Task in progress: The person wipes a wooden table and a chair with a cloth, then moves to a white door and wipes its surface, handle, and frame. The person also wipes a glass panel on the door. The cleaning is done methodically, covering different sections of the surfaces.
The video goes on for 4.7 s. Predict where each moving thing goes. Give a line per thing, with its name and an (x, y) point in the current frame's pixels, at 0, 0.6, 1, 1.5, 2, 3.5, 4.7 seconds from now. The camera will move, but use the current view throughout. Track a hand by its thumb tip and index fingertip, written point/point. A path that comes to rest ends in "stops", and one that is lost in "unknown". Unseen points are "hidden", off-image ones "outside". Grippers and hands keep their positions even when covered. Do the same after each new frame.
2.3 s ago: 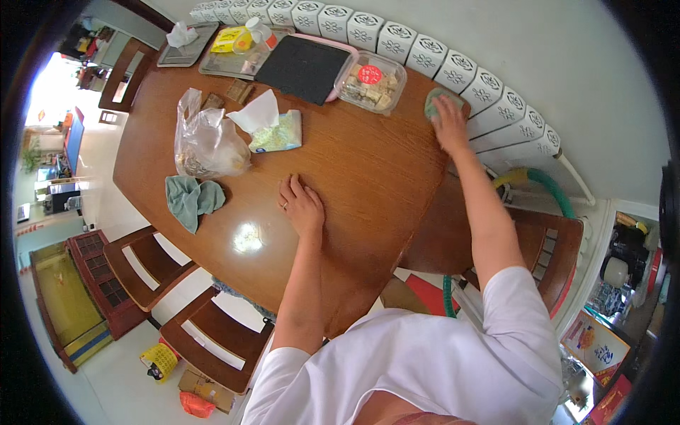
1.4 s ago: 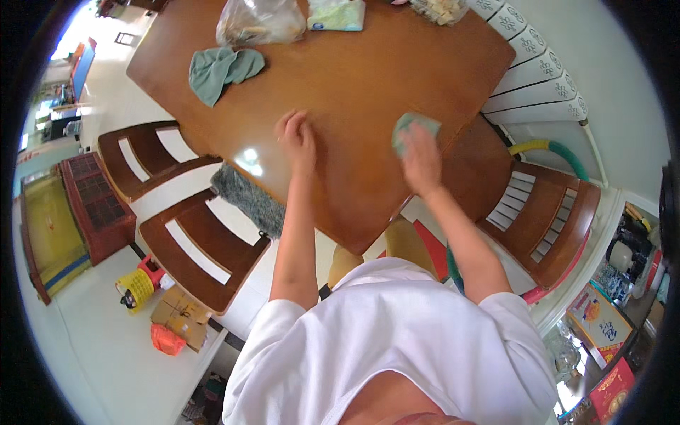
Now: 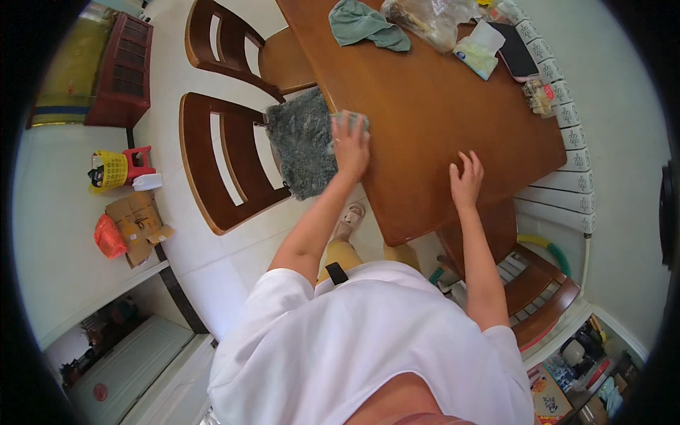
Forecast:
small green cleaning cloth: (351, 125) (404, 89) (387, 211) (193, 141) (230, 120) (515, 353) (564, 264)
left hand: (364, 134)/(358, 118) (424, 104)/(424, 86) (388, 232)/(405, 225) (207, 144)/(208, 129) (246, 129)/(245, 124) (506, 347)/(516, 353) (562, 265)/(565, 257)
right hand: (454, 166)/(462, 153) (460, 180)/(468, 165) (468, 175)/(474, 162) (382, 176)/(390, 155) (385, 182)/(394, 158) (452, 348)/(457, 343) (529, 329)/(540, 330)

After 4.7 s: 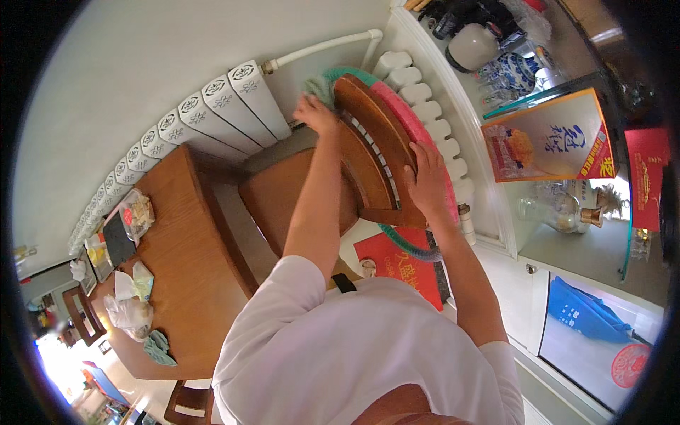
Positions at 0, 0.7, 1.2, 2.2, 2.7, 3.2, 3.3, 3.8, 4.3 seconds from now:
small green cleaning cloth: (318, 91) (351, 127) (340, 143) (244, 105) (262, 64) (223, 81) (248, 70) (389, 57) (416, 103)
left hand: (319, 96)/(308, 91) (355, 138)/(349, 126) (346, 151)/(332, 143) (242, 112)/(229, 103) (268, 82)/(272, 69) (230, 95)/(227, 79) (255, 79)/(250, 65) (391, 64)/(391, 55) (418, 121)/(415, 111)
right hand: (409, 167)/(415, 143) (411, 169)/(417, 147) (410, 169)/(416, 146) (412, 170)/(416, 145) (391, 149)/(397, 111) (386, 148)/(393, 113) (385, 145)/(392, 113) (445, 182)/(444, 171) (453, 215)/(455, 209)

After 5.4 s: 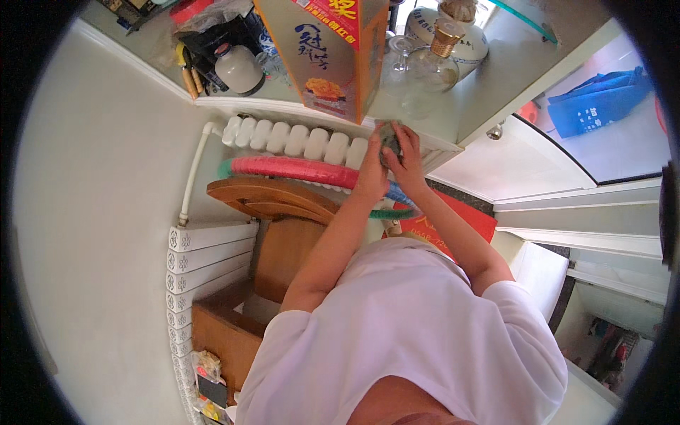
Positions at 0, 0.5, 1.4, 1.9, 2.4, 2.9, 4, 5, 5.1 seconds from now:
small green cleaning cloth: (390, 139) (388, 117) (442, 132) (493, 118) (556, 45) hidden (512, 72) (603, 138) (610, 146)
left hand: (376, 136)/(386, 126) (367, 157)/(370, 151) (381, 165)/(385, 161) (387, 173)/(390, 170) (479, 159)/(491, 152) (506, 125)/(521, 105) (524, 136)/(538, 138) (523, 143)/(535, 148) (524, 142)/(536, 146)
right hand: (387, 151)/(394, 124) (399, 135)/(391, 115) (446, 143)/(444, 135) (492, 137)/(479, 119) (555, 71)/(557, 49) unknown

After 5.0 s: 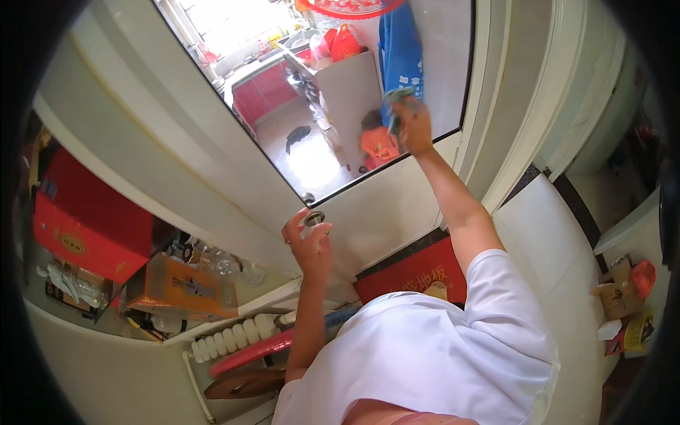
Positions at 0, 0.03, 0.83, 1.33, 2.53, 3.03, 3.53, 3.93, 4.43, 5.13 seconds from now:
small green cleaning cloth: (397, 107) (412, 102) (477, 38) (524, 111) (563, 198) (607, 255) (624, 244) (638, 246) (664, 214) hidden
left hand: (320, 233)/(330, 226) (321, 231)/(330, 223) (464, 157)/(474, 154) (483, 158)/(494, 157) (578, 174)/(585, 172) (608, 251)/(606, 241) (624, 242)/(620, 240) (642, 239)/(642, 245) unknown
right hand: (395, 119)/(388, 106) (410, 110)/(407, 96) (477, 52)/(476, 31) (517, 119)/(526, 101) (566, 193)/(566, 186) (613, 255)/(612, 249) (630, 251)/(630, 248) (637, 255)/(636, 254) (644, 275)/(643, 273) (658, 247)/(658, 245)

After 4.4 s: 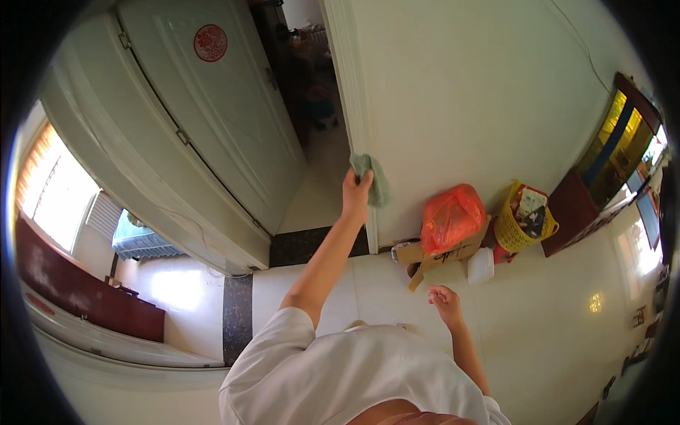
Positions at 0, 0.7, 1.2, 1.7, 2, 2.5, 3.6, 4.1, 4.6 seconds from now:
small green cleaning cloth: (371, 178) (355, 72) (366, 132) (379, 157) (372, 104) (336, 67) (350, 74) (314, 83) (348, 90)
white door with red paper-cut sticker and lever handle: (232, 106) (232, 106) (232, 106) (232, 106) (232, 106) (232, 106) (236, 100) (251, 73) (246, 77)
left hand: (367, 172)/(364, 165) (351, 78)/(355, 78) (363, 139)/(364, 135) (374, 154)/(371, 149) (321, 121)/(324, 119) (279, 98)/(277, 96) (287, 88)/(285, 89) (328, 109)/(328, 110) (333, 121)/(333, 120)
right hand: (429, 294)/(428, 289) (423, 214)/(419, 211) (412, 198)/(407, 190) (387, 173)/(381, 148) (376, 116)/(375, 100) (329, 75)/(340, 61) (337, 79)/(350, 64) (316, 86)/(312, 74) (347, 95)/(354, 82)

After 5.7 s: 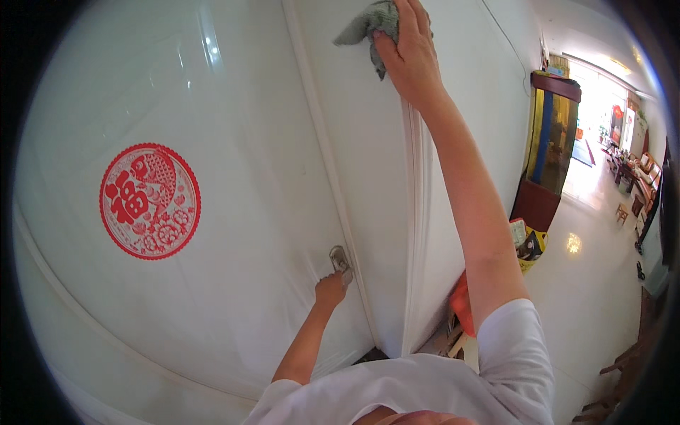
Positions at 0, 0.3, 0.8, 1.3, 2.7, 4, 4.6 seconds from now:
small green cleaning cloth: (371, 30) (404, 191) (364, 20) outside outside outside (198, 5)
left hand: (345, 286)/(339, 279) (345, 272)/(340, 260) (468, 75)/(418, 13) outside outside (219, 7)/outside (195, 20)/(197, 1)
right hand: (382, 48)/(397, 4) (401, 194)/(411, 155) (377, 26)/outside (405, 129)/(406, 91) (395, 139)/(381, 112) (327, 182)/(301, 170) (276, 185)/(274, 134)

